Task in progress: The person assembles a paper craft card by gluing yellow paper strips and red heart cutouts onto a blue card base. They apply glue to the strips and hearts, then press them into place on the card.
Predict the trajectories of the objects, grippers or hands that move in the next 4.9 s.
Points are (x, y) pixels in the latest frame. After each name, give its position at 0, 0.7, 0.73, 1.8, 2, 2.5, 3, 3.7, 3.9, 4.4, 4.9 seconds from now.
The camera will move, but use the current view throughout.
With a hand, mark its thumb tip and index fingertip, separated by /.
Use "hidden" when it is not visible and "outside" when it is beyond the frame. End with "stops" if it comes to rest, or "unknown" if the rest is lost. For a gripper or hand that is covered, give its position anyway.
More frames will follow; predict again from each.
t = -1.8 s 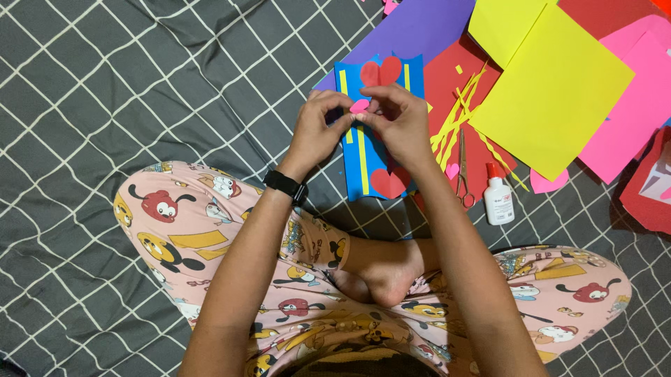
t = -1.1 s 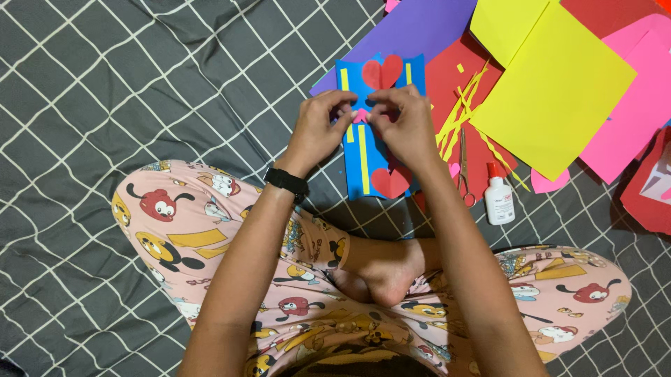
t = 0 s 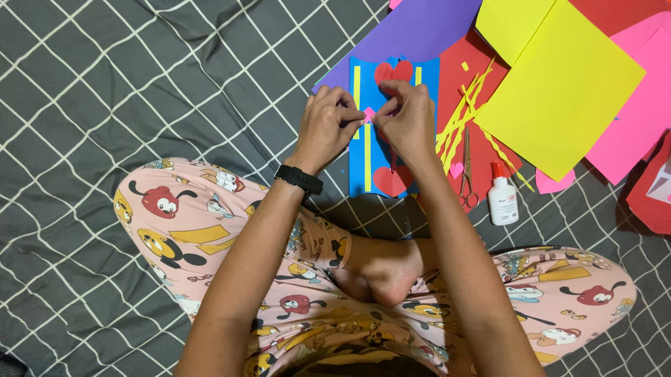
small pink paper heart: (456, 169) (456, 169) (456, 169) (456, 169) (456, 169) (456, 169) (456, 169) (456, 169) (456, 169) (456, 147) (423, 148)
left hand: (362, 124)/(365, 116) (363, 124)/(363, 117) (363, 124)/(363, 117) (363, 127)/(364, 117) (363, 128)/(365, 118) (364, 128)/(364, 120) (358, 113)/(355, 106) (398, 169)/(408, 139) (393, 171)/(403, 142) (392, 170)/(400, 144) (398, 176)/(399, 147)
right hand: (382, 117)/(384, 86) (382, 116)/(384, 84) (382, 116)/(384, 84) (380, 119)/(378, 88) (378, 120)/(378, 89) (392, 102)/(392, 87) (489, 147)/(486, 138) (458, 173)/(459, 152) (452, 182)/(460, 152) (452, 150)/(457, 132) (421, 157)/(425, 148)

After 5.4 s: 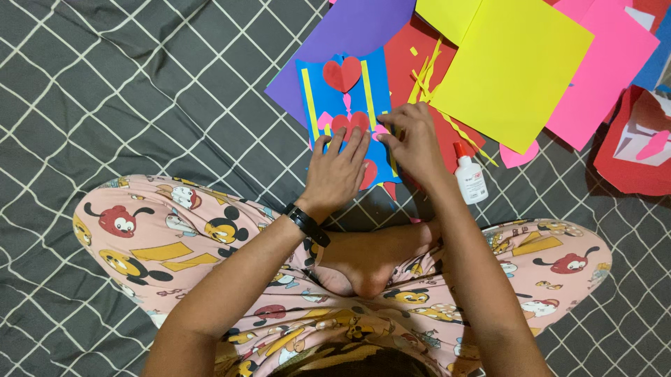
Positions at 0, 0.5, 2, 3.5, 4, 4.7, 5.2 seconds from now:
larger pink paper heart: (415, 220) (415, 220) (415, 220) (415, 220) (415, 220) (416, 204) (381, 182)
left hand: (364, 163)/(364, 131) (362, 164)/(371, 134) (366, 161)/(368, 127) (349, 141)/(350, 112) (322, 127)/(308, 136) (332, 141)/(331, 132) (368, 186)/(373, 177)
right hand: (376, 138)/(380, 119) (383, 131)/(383, 113) (385, 131)/(385, 113) (459, 107)/(461, 105) (464, 154)/(458, 151) (424, 204)/(424, 201) (388, 187)/(390, 181)

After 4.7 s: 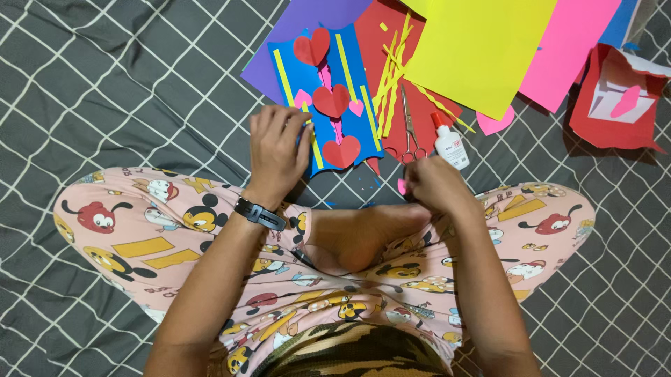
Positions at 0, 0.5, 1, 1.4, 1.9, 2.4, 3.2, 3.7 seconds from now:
small pink paper heart: (303, 98) (303, 98) (303, 98) (303, 98) (303, 98) (303, 98) (268, 87) (230, 81)
small pink paper heart: (355, 107) (355, 107) (355, 107) (355, 107) (355, 107) (355, 107) (322, 101) (290, 95)
larger pink paper heart: (402, 186) (361, 164) (355, 161) (346, 151) (337, 146) (403, 109) (406, 124) hidden
blue card with red hearts and yellow strips: (328, 99) (328, 99) (328, 99) (328, 99) (328, 99) (328, 99) (293, 93) (258, 85)
left hand: (311, 127)/(308, 118) (351, 170)/(355, 161) (351, 167)/(346, 154) (341, 156)/(341, 145) (326, 143)/(334, 143) (291, 125)/(285, 119) (268, 136)/(251, 108) (224, 118)/(198, 88)
right hand: (410, 186)/(411, 184) (370, 169)/(371, 162) (364, 170)/(364, 155) (369, 151)/(370, 136) (351, 141)/(352, 124) (424, 96)/(432, 86) (344, 134)/(355, 103) (390, 105)/(389, 98)

